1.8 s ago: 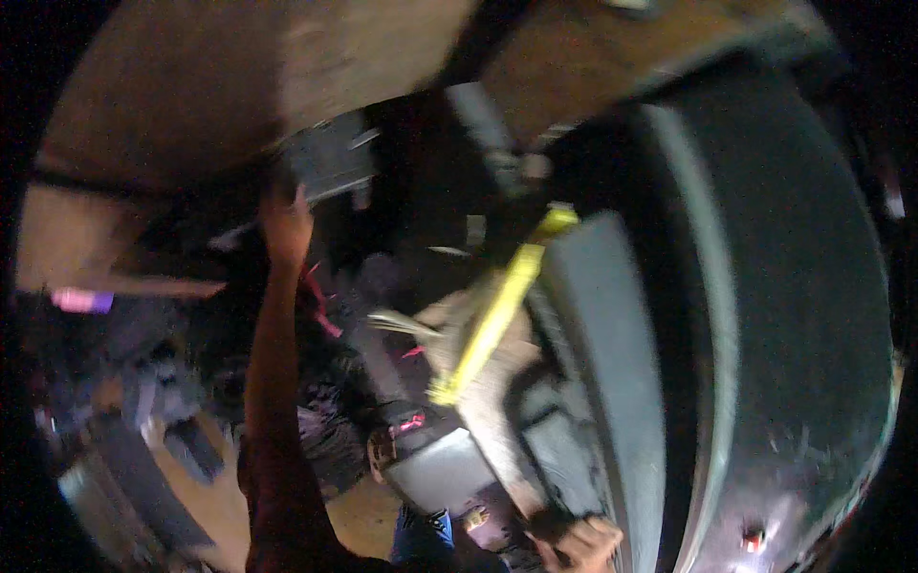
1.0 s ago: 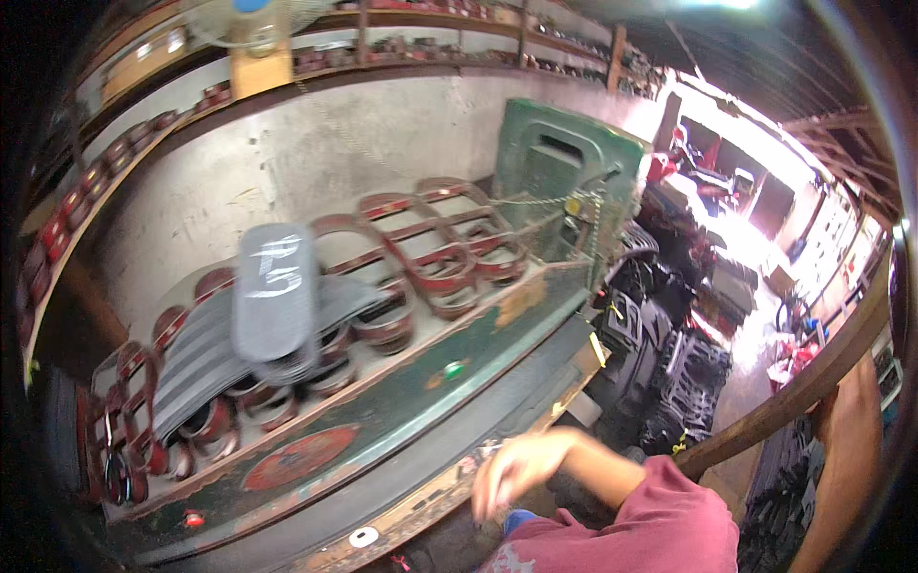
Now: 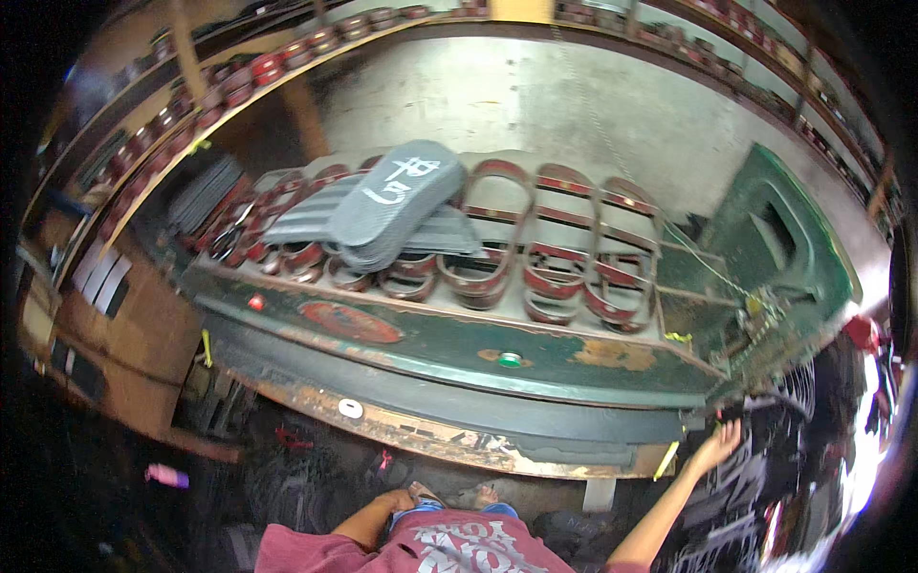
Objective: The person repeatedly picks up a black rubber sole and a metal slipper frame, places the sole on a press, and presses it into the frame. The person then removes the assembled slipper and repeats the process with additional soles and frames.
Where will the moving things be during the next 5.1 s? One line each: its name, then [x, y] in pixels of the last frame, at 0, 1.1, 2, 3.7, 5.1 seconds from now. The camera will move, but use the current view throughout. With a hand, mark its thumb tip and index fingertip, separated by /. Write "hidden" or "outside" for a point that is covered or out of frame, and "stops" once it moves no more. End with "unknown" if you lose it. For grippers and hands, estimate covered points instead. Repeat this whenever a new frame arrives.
stack of black rubber soles marked #5: [396, 198] [397, 198] [394, 202] [363, 481] [298, 497]
left hand: [422, 503]/[408, 504] [395, 197]/[343, 205] [373, 175]/[392, 178] [335, 533]/[334, 483] [272, 524]/[302, 507]
right hand: [720, 431]/[738, 421] [459, 469]/[459, 451] [460, 463]/[462, 444] [395, 485]/[407, 445] [423, 471]/[441, 451]

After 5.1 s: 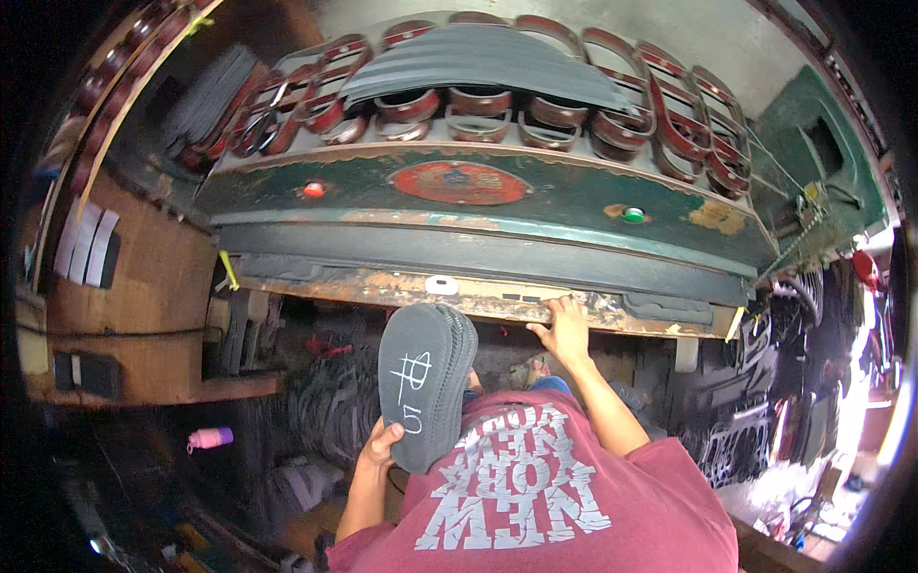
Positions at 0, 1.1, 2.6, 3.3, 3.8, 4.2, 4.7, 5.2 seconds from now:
stack of black rubber soles marked #5: [425, 384] [442, 311] [503, 288] [507, 291] [522, 269] [497, 309] [446, 447] [420, 533]
left hand: [398, 430]/[418, 399] [403, 367]/[397, 285] [433, 251]/[455, 246] [458, 301]/[468, 247] [493, 308]/[497, 251] [486, 363]/[449, 325] [471, 485]/[431, 485] [437, 557]/[423, 553]
right hand: [532, 328]/[549, 304] [545, 350]/[555, 327] [520, 309]/[562, 254] [518, 312]/[549, 264] [533, 296]/[554, 250] [512, 332]/[491, 272] [452, 465]/[400, 447] [404, 546]/[372, 534]

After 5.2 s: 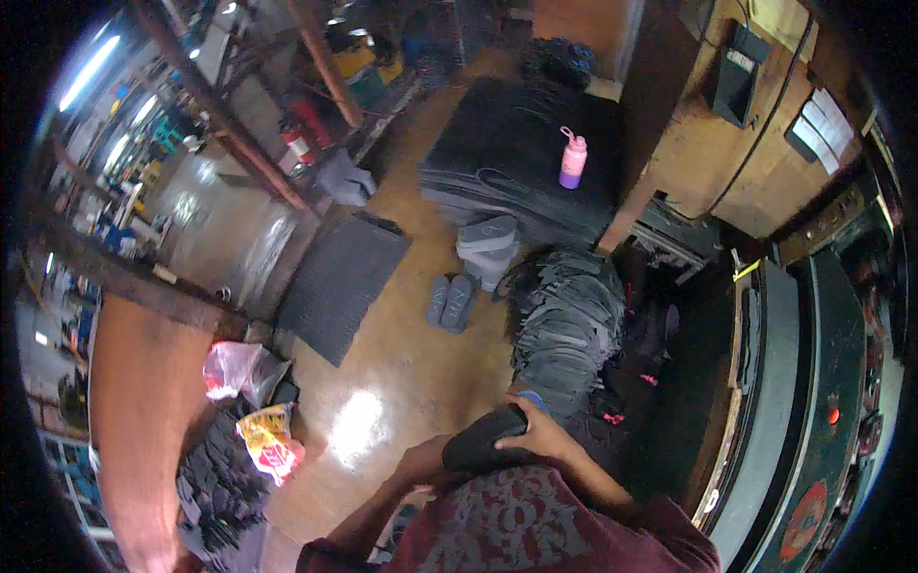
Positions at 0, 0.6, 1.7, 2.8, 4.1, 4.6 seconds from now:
stack of black rubber soles marked #5: [483, 438] [391, 376] [453, 244] stops
left hand: [472, 477]/[463, 445] [390, 366]/[387, 392] [413, 320]/[406, 311] [331, 396]/[340, 404] [234, 385]/[237, 382] [238, 404]/[248, 397]
right hand: [497, 446]/[505, 396] [500, 338]/[510, 341] [479, 317]/[490, 315] [302, 336]/[309, 334] [257, 374]/[260, 374] [266, 378]/[270, 379]

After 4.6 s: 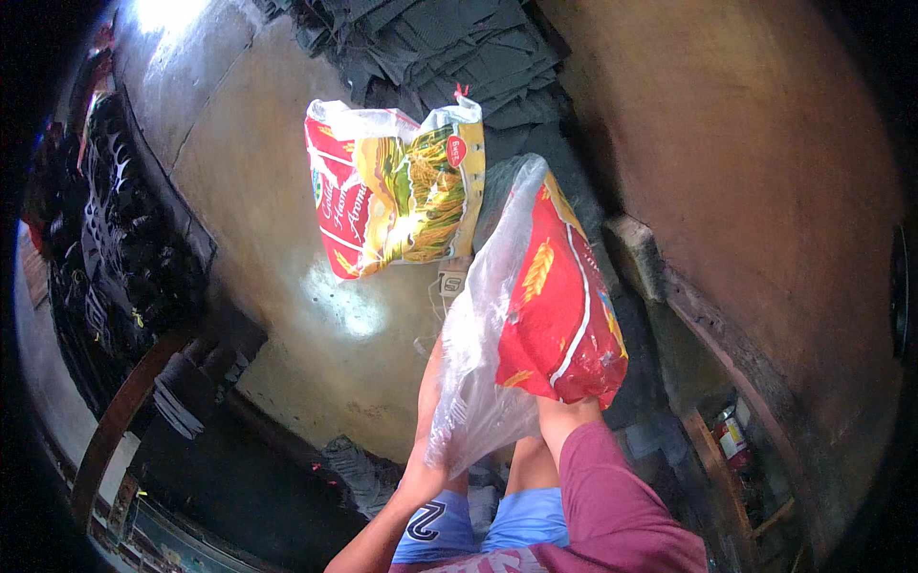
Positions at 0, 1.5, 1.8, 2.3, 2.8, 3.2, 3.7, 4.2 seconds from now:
red and clear plastic sack: [528, 315] [587, 289] [573, 242] [573, 242] hidden hidden hidden hidden
thick bundle of dark rubber offcuts: hidden [615, 315] [652, 361] [725, 489] outside [256, 550] [231, 541] [238, 561]
left hand: [445, 432]/[449, 448] [512, 450]/[520, 429] [448, 484]/[456, 466] [584, 482]/[625, 434] [314, 547]/[336, 570] [270, 558]/[264, 554] outside/[263, 572] outside
right hand: [546, 262]/[538, 263] [617, 310]/[596, 295] [715, 440]/[708, 403] outside/[759, 557] outside outside [209, 560]/[211, 553] outside/[220, 566]

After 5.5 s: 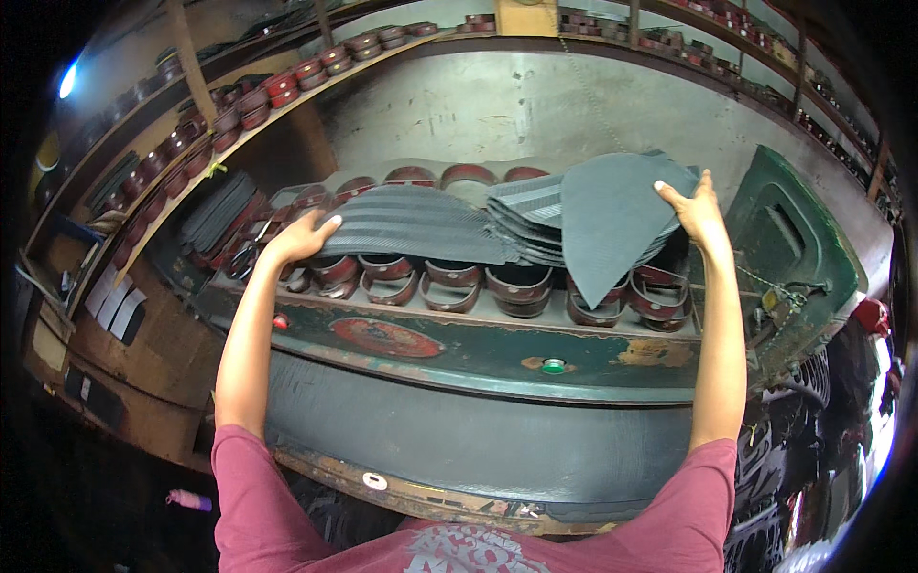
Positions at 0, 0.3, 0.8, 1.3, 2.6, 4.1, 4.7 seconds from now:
curved textured rubber sheets: [409, 225] [388, 224] [218, 302] [272, 417] [269, 402] [376, 442] [369, 436]
curved textured rubber sheets: hidden hidden [403, 236] [378, 234] hidden [480, 493] [455, 465]
left hand: [340, 221]/[321, 214] [329, 204]/[320, 211] [113, 302]/[127, 279] [209, 419]/[220, 390] [293, 454]/[290, 435] [428, 498]/[448, 479] [306, 416]/[302, 403]
right hand: [658, 185]/[709, 172] [663, 187]/[704, 162] [696, 175]/[715, 158] [372, 259]/[374, 246] unknown

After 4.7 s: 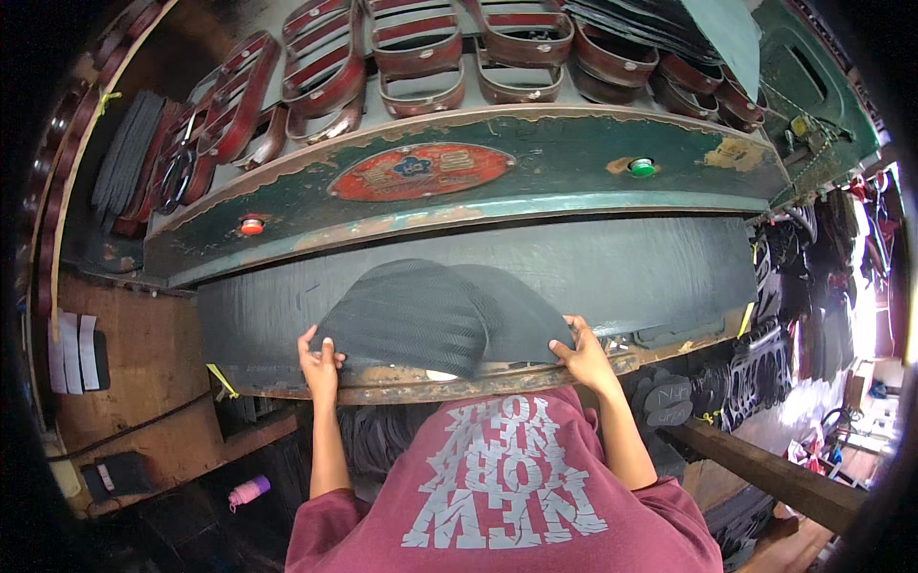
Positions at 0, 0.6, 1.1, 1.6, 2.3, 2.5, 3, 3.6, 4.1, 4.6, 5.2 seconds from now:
curved textured rubber sheets: [404, 318] [459, 305] [457, 303] [469, 305] [481, 315] [480, 299] [478, 297] [475, 292] stops
curved textured rubber sheets: [516, 315] [484, 311] [464, 312] [476, 312] [483, 321] [484, 305] hidden hidden hidden hidden hidden
red metal sole-shaped cutting frame: [416, 34] [416, 34] [416, 34] [416, 34] [416, 34] [416, 34] [416, 34] [416, 34] [344, 41] [312, 342] [335, 332]
left hand: [326, 330]/[313, 317] [382, 352]/[365, 316] [372, 330]/[354, 311] [403, 352]/[381, 327] [409, 339]/[388, 321] [404, 330]/[385, 312] [392, 342]/[381, 310] [400, 344]/[392, 316] [369, 81]/[332, 62] [368, 417]/[329, 393] [340, 334]/[335, 315]
right hand: [552, 343]/[559, 324] [528, 323]/[546, 286] [544, 321]/[546, 295] [545, 325]/[557, 304] [554, 322]/[569, 307] [552, 318]/[565, 300] [566, 336]/[568, 298] [565, 332]/[565, 298] [563, 326]/[566, 292] [565, 330]/[569, 291] [569, 328]/[575, 284]

